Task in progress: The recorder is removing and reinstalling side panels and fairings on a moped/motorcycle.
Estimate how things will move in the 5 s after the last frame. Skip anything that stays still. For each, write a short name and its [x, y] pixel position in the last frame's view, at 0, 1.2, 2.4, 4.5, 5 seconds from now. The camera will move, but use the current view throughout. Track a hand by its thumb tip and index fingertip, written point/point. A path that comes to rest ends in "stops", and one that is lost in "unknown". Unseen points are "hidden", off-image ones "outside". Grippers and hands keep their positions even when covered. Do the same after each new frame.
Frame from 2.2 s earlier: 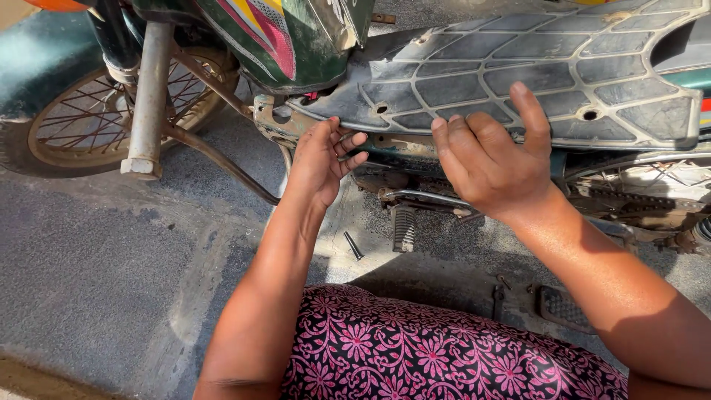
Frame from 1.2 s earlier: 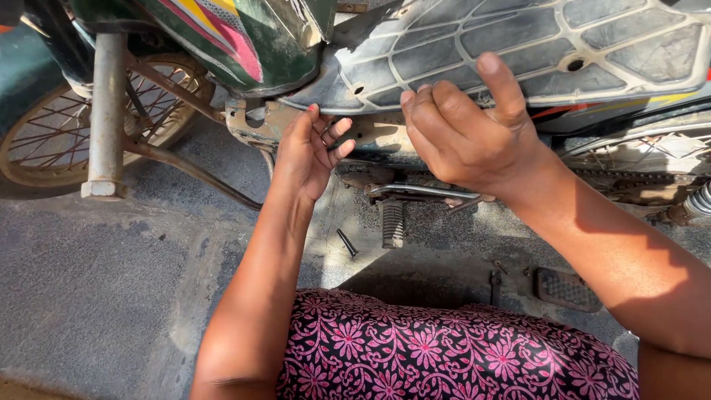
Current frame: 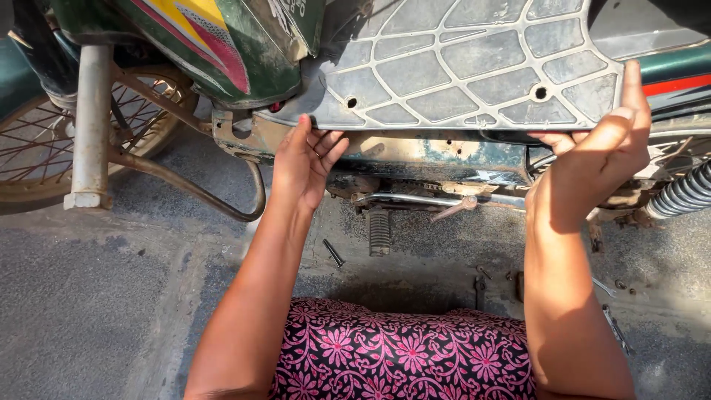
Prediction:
gray web-patterned floorboard cover: [461, 61] [469, 37] [463, 38] [489, 39] [442, 39]
left hand: [305, 119]/[319, 122] [428, 83]/[465, 42] [433, 73]/[479, 35] unknown
right hand: [625, 111]/[631, 69] [595, 78]/[590, 49] [500, 113]/[565, 92] [494, 97]/[532, 59] [497, 85]/[509, 66]

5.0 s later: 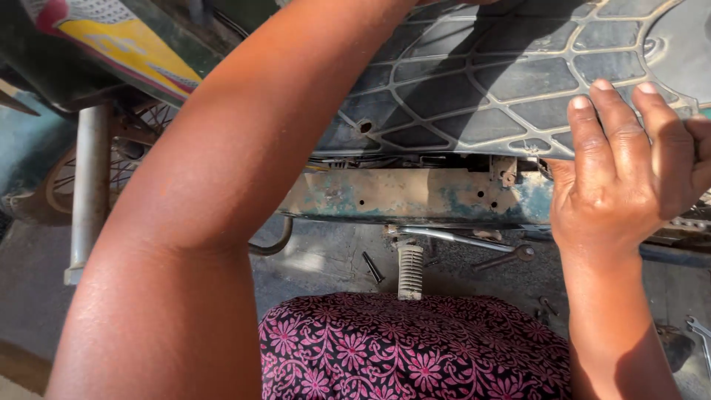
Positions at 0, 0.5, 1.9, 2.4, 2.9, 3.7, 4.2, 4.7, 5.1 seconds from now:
gray web-patterned floorboard cover: [478, 72] [494, 88] [500, 78] [492, 74] [488, 69] [474, 70] [453, 73] [439, 91] [434, 101]
right hand: [557, 140]/[579, 110] [533, 165]/[557, 135] [567, 171]/[572, 137] [556, 167]/[559, 138] [549, 166]/[555, 132] [527, 157]/[545, 125] [538, 139]/[545, 109] [521, 152]/[528, 123] [513, 160]/[517, 130]

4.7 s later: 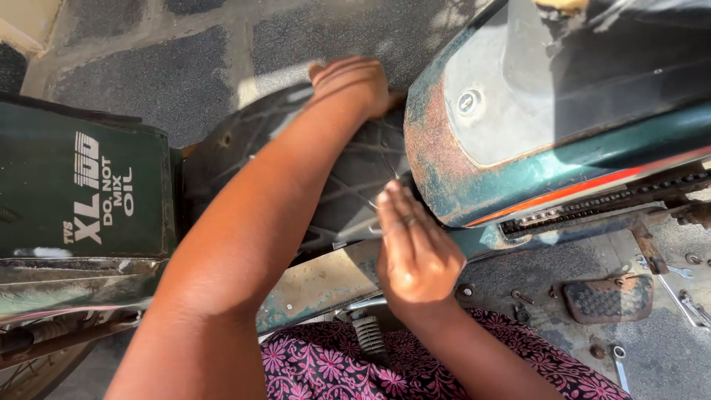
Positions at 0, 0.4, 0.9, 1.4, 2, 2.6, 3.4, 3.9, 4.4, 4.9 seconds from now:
gray web-patterned floorboard cover: [300, 172] [303, 180] [305, 179] [275, 215] [274, 211] [271, 219] [261, 221] [261, 217] [270, 221] [265, 231]
left hand: [403, 93]/[364, 93] [369, 92]/[357, 95] [361, 79]/[355, 82] [310, 241]/[278, 204] [310, 240]/[290, 199] [303, 245]/[287, 208] [276, 304]/[238, 287] [151, 316]/[136, 325] [135, 332]/[123, 342] [141, 328]/[124, 341]
right hand: [390, 218]/[381, 193] [384, 231]/[373, 203] [386, 262]/[374, 228] [397, 271]/[379, 247] [401, 287]/[406, 259] [329, 244]/[303, 220] [332, 236]/[306, 222] [338, 228]/[306, 220] [347, 226]/[311, 221] [344, 242]/[304, 237]

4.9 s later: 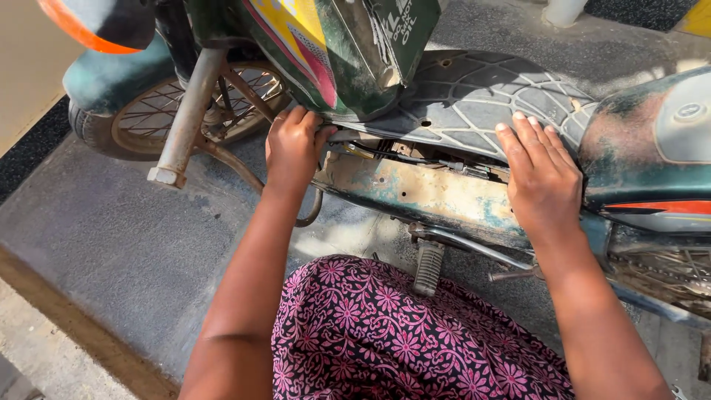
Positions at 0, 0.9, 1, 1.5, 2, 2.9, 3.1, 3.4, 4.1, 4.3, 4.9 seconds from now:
gray web-patterned floorboard cover: [472, 109] [473, 104] [474, 106] [465, 113] [458, 108] [440, 101] [438, 102] [439, 103] [424, 106] [416, 111] [401, 113]
left hand: [330, 127]/[317, 126] [308, 114]/[300, 123] [304, 113]/[299, 123] [299, 139]/[303, 136] [291, 139]/[300, 138] [307, 116]/[313, 146] [307, 116]/[313, 142] [308, 119]/[316, 139] [304, 127]/[292, 118] [301, 127]/[292, 118] [295, 122]/[284, 114]
right hand: [518, 151]/[501, 127] [514, 144]/[498, 124] [513, 144]/[496, 124] [382, 188]/[386, 171] [341, 124]/[333, 133] [335, 122]/[333, 140] [334, 123]/[332, 140] [329, 128]/[325, 143] [321, 127]/[314, 112] [313, 127]/[309, 116] [313, 120]/[308, 118]

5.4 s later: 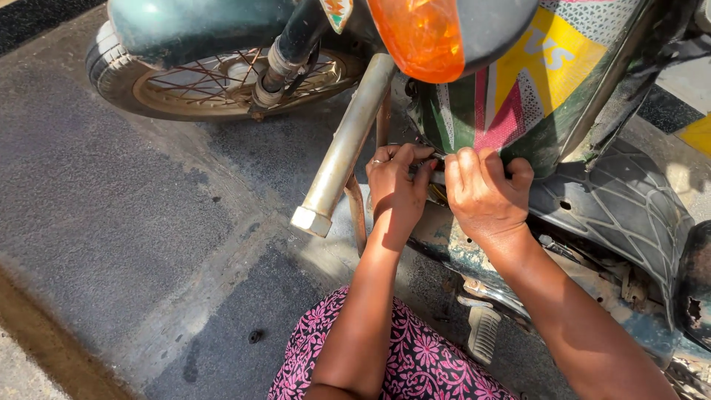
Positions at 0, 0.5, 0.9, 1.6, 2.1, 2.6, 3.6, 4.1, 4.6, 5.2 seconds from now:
gray web-patterned floorboard cover: [602, 206] [602, 207] [606, 207] [600, 207] [596, 210] [613, 214] [585, 213] [584, 214] [584, 210] [593, 214]
rusty green metal side panel: [550, 276] [550, 276] [550, 276] [550, 276] [550, 276] [550, 276] [550, 276] [550, 276] [550, 276] [500, 261]
left hand: [431, 164]/[427, 154] [440, 149]/[419, 144] [444, 151]/[414, 131] [436, 152]/[418, 134] [440, 152]/[421, 129] [443, 156]/[420, 113] [584, 241]/[572, 205] [579, 227]/[565, 200] [498, 238]/[497, 218] [430, 239]/[390, 233]
right hand: [457, 169]/[457, 162] [456, 171]/[459, 177] [456, 168]/[460, 177] [451, 194]/[448, 169] [511, 228]/[543, 191] [523, 226]/[541, 191] [598, 152]/[611, 131] [591, 154]/[599, 133] [606, 195]/[619, 168] [569, 264]/[563, 234]

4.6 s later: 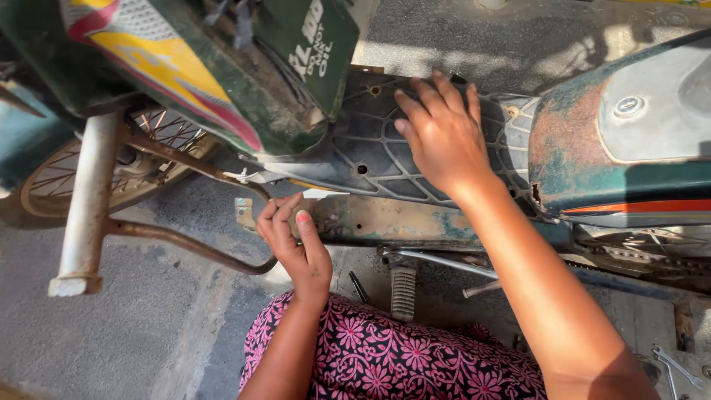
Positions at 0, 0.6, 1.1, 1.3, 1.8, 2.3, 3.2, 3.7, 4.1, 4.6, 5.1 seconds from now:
left hand: [307, 214]/[300, 196] [300, 231]/[282, 238] [309, 219]/[292, 218] [313, 214]/[291, 209] [323, 210]/[301, 210] [321, 210]/[316, 207] [329, 197]/[283, 219] [413, 115]/[389, 82] [420, 123]/[380, 82] [472, 185]/[450, 107] [493, 220]/[470, 157]
right hand: [398, 126]/[400, 95] [400, 204]/[374, 181] [402, 247]/[390, 231] [404, 247]/[394, 225] [574, 257]/[577, 252] [575, 266]/[592, 257] [578, 276]/[594, 256] [582, 283]/[593, 265] [599, 256]/[609, 244] [617, 235]/[608, 233] [610, 253]/[605, 250]

